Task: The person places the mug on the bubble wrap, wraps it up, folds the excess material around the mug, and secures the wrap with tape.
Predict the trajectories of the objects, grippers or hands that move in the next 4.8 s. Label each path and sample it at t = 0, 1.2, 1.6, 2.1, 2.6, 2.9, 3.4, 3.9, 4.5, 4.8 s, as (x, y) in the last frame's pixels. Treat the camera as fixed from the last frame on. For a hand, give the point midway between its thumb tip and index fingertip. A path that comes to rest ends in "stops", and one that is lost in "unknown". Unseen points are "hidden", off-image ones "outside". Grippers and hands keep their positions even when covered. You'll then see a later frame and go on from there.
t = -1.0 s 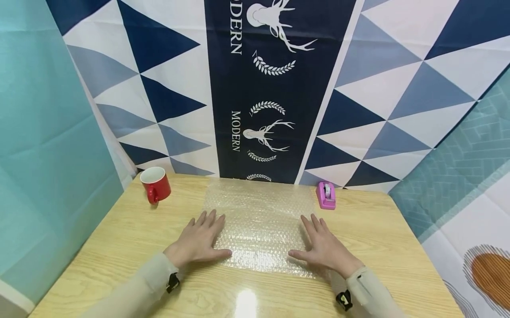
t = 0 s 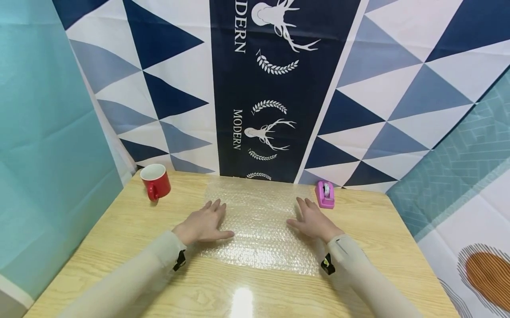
clear bubble wrap sheet: (258, 221) (258, 223) (258, 224) (257, 229) (258, 233) (259, 237) (259, 240) stops
left hand: (237, 219) (236, 226) (236, 229) (236, 233) (235, 241) (235, 245) (235, 248) (235, 250) (231, 254) (230, 254)

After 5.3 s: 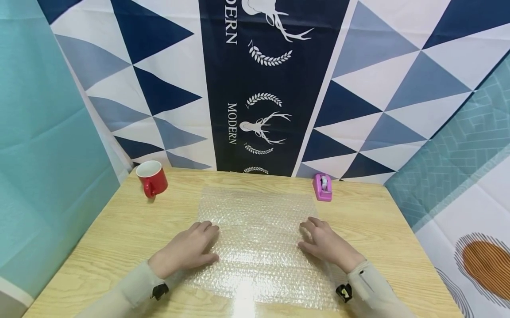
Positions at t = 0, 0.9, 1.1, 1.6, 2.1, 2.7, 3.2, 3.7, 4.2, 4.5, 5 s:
left hand: (227, 243) (230, 217) (231, 218) (230, 219) (230, 219) (229, 219) (220, 214) (191, 185) (173, 162) (164, 160) (162, 166)
right hand: (308, 235) (308, 237) (307, 229) (304, 206) stops

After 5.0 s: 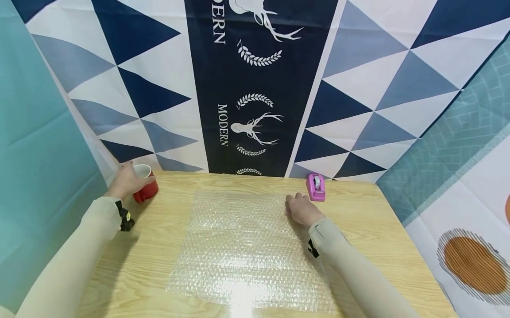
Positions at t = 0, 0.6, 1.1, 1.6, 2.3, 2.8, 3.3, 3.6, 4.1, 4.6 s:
red mug: (143, 183) (144, 183) (157, 184) (189, 190) (244, 221) (254, 230) (254, 230) (253, 230) (254, 224) (252, 222)
left hand: (151, 170) (153, 174) (169, 177) (201, 183) (256, 216) (267, 226) (267, 226) (265, 224) (267, 218) (260, 214)

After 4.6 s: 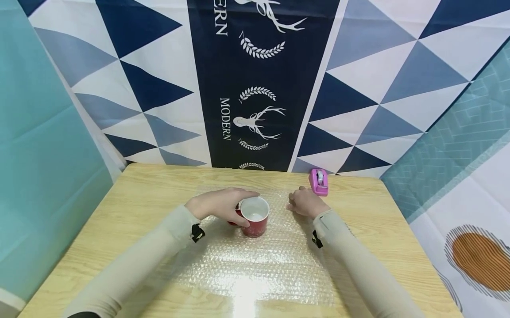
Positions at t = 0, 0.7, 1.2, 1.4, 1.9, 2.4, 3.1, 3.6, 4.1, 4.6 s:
left hand: (262, 209) (264, 212) (263, 213) (264, 213) (265, 213) (263, 211) (260, 211) (242, 204) (222, 184) (207, 181)
right hand: (298, 207) (298, 208) (297, 207) (298, 207) (298, 206) (298, 207) (299, 206) (297, 203) (302, 201) (310, 197)

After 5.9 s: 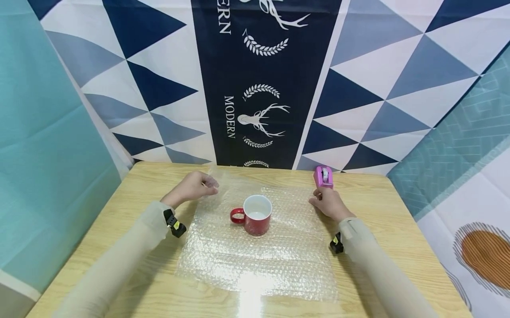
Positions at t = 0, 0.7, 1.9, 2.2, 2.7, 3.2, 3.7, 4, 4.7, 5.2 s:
left hand: (225, 189) (247, 190) (267, 224) (267, 229) (264, 205) (259, 205) (252, 205) stops
right hand: (320, 198) (320, 197) (319, 198) (319, 198) (317, 200) (319, 202) (319, 203) (312, 196) (318, 193) (310, 189)

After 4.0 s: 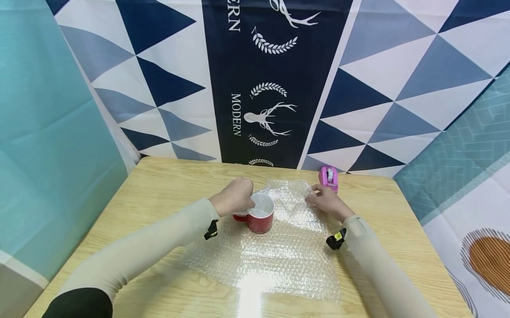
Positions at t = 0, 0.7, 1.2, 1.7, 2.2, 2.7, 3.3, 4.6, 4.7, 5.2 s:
left hand: (256, 203) (258, 202) (259, 202) (260, 202) (260, 202) (259, 200) (261, 205) (256, 214) stops
right hand: (316, 196) (323, 194) (314, 189) (289, 197) (276, 210) (275, 218) (273, 220) (276, 221) (277, 220) (316, 221)

